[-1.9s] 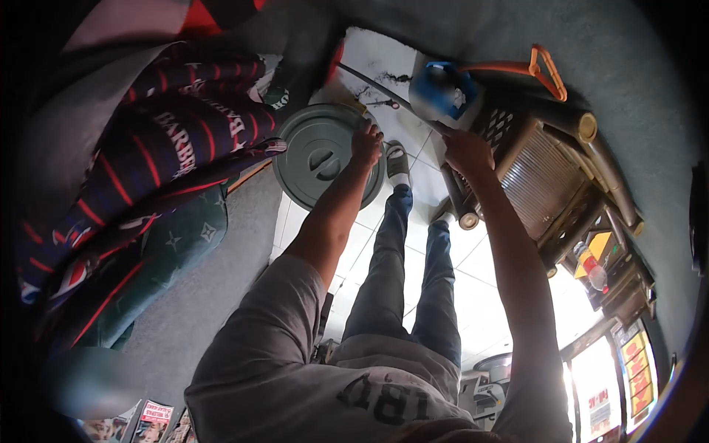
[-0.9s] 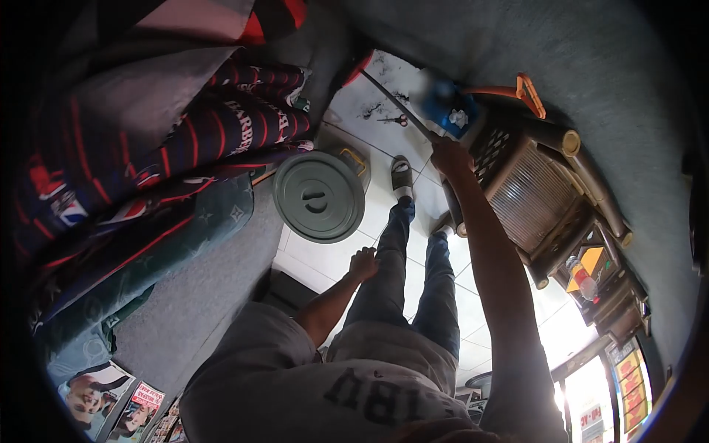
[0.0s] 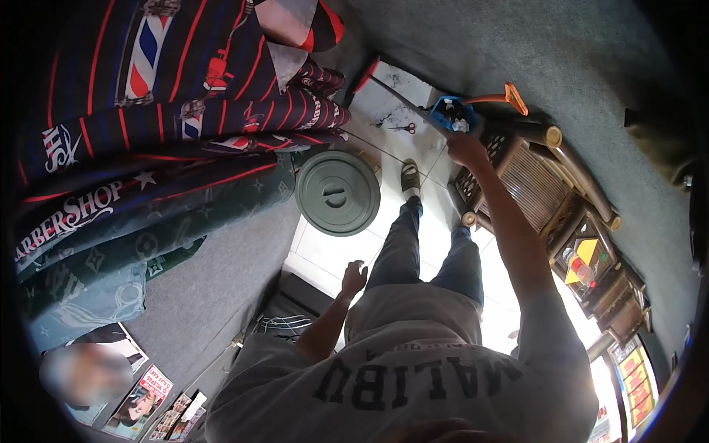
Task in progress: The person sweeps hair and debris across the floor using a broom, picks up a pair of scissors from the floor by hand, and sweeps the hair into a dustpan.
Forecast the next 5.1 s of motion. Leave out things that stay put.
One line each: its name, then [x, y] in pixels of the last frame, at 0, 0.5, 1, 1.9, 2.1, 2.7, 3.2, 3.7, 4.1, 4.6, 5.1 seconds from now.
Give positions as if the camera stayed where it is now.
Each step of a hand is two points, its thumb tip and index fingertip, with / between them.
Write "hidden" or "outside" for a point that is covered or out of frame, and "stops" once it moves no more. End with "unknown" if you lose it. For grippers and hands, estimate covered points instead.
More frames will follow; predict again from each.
red broom with gray handle: [397, 96] [399, 107] [406, 137] [398, 117] [411, 128] [430, 142] [437, 146] [438, 143] [409, 125] [394, 138] [423, 168]
orange-handled scissors: [405, 128] [405, 128] [405, 128] [405, 128] [405, 128] [405, 128] [405, 128] [414, 133] [419, 162] [389, 231] [353, 217]
dark hair clippings and debris: [388, 115] [388, 115] [400, 111] [405, 113] [405, 113] [405, 120] [406, 112] [406, 112] [406, 112] [406, 112] [414, 139]
left hand: [366, 267]/[362, 262] [370, 254]/[367, 249] [364, 250]/[361, 244] [384, 240]/[380, 233] [382, 237]/[379, 230] [409, 198]/[399, 206] [412, 149]/[410, 145] [413, 132]/[410, 128] [419, 167]/[416, 162] [393, 236]/[386, 239] [357, 226]/[356, 226]
right hand: [453, 145]/[449, 138] [451, 147]/[445, 133] [456, 187]/[452, 174] [444, 170]/[440, 162] [443, 182]/[443, 167] [475, 255]/[475, 242] [476, 241]/[479, 231] [481, 227]/[481, 218] [461, 188]/[459, 181] [463, 206]/[464, 199] [486, 243]/[485, 230]

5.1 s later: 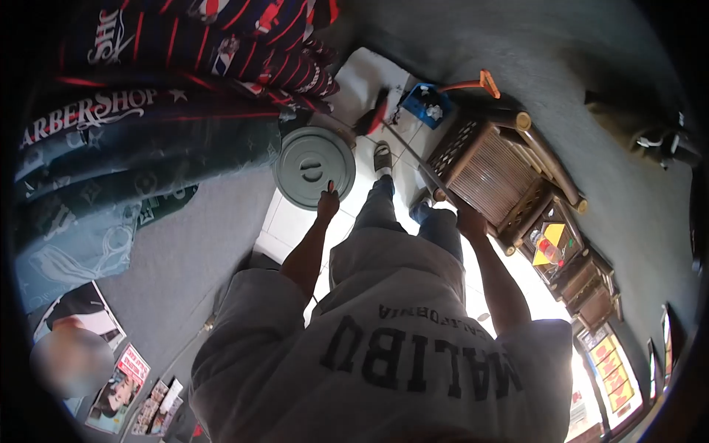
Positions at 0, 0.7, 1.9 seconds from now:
red broom with gray handle: [401, 141] [414, 159] [416, 165]
orange-handled scissors: [331, 187] [367, 158] [524, 4]
left hand: [334, 197]/[333, 197] [363, 153]/[376, 155] outside
right hand: [459, 211]/[457, 199] [448, 213]/[448, 204] [442, 207]/[443, 201]

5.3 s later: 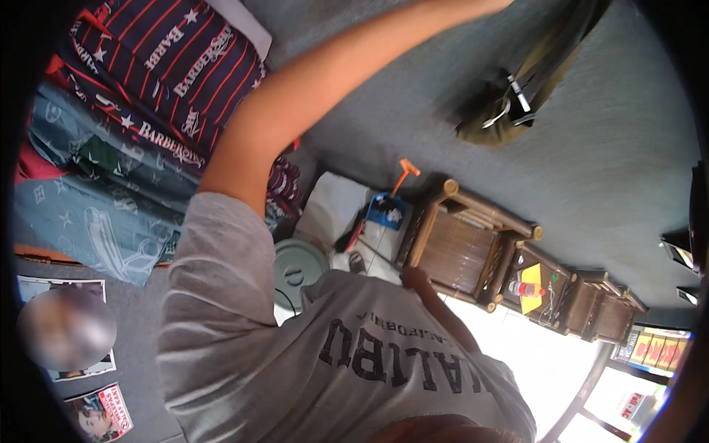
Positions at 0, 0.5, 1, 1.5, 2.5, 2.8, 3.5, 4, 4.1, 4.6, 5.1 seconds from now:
red broom with gray handle: hidden [356, 229] [333, 206] [362, 243] [404, 231] [405, 221] [382, 219] [378, 232] [372, 221] [370, 244] [364, 215]
blue dustpan with orange handle: [387, 210] [387, 210] [387, 210] [387, 210] [380, 209] [366, 213] [357, 249] [350, 256] [350, 260] [350, 274] [351, 276]
dark hair clippings and debris: hidden [354, 228] [354, 228] [356, 218] hidden hidden [357, 212] [357, 226] [358, 231] [356, 244] [364, 238]

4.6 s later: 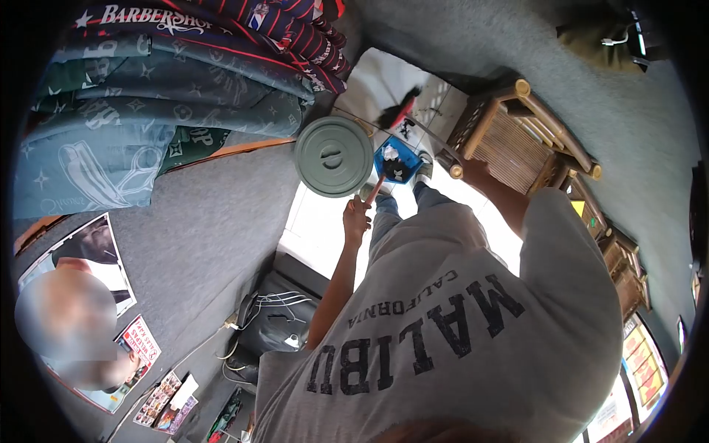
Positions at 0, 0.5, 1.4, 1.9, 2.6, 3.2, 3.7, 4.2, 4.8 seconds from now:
red broom with gray handle: [425, 131] [421, 97] [416, 89] [445, 102] [470, 111] [463, 136] [456, 132] [439, 124] [424, 102]
blue dustpan with orange handle: [395, 161] [400, 162] [404, 163] [410, 163] [412, 166] [410, 168] [407, 168] [399, 168] [396, 167]
left hand: [357, 196]/[367, 207] [363, 197]/[371, 207] [369, 207]/[378, 216] [369, 198]/[377, 207] [370, 197]/[378, 207] [369, 196]/[379, 204] [367, 197]/[376, 206] [366, 202]/[375, 208] [367, 214]/[376, 219]
right hand: [464, 169]/[460, 154] [454, 137]/[454, 131] [436, 126]/[434, 123] [461, 154]/[460, 144] [478, 170]/[477, 161] [473, 169]/[468, 166] [467, 161]/[463, 159] [465, 172]/[460, 164] [448, 147]/[448, 144]

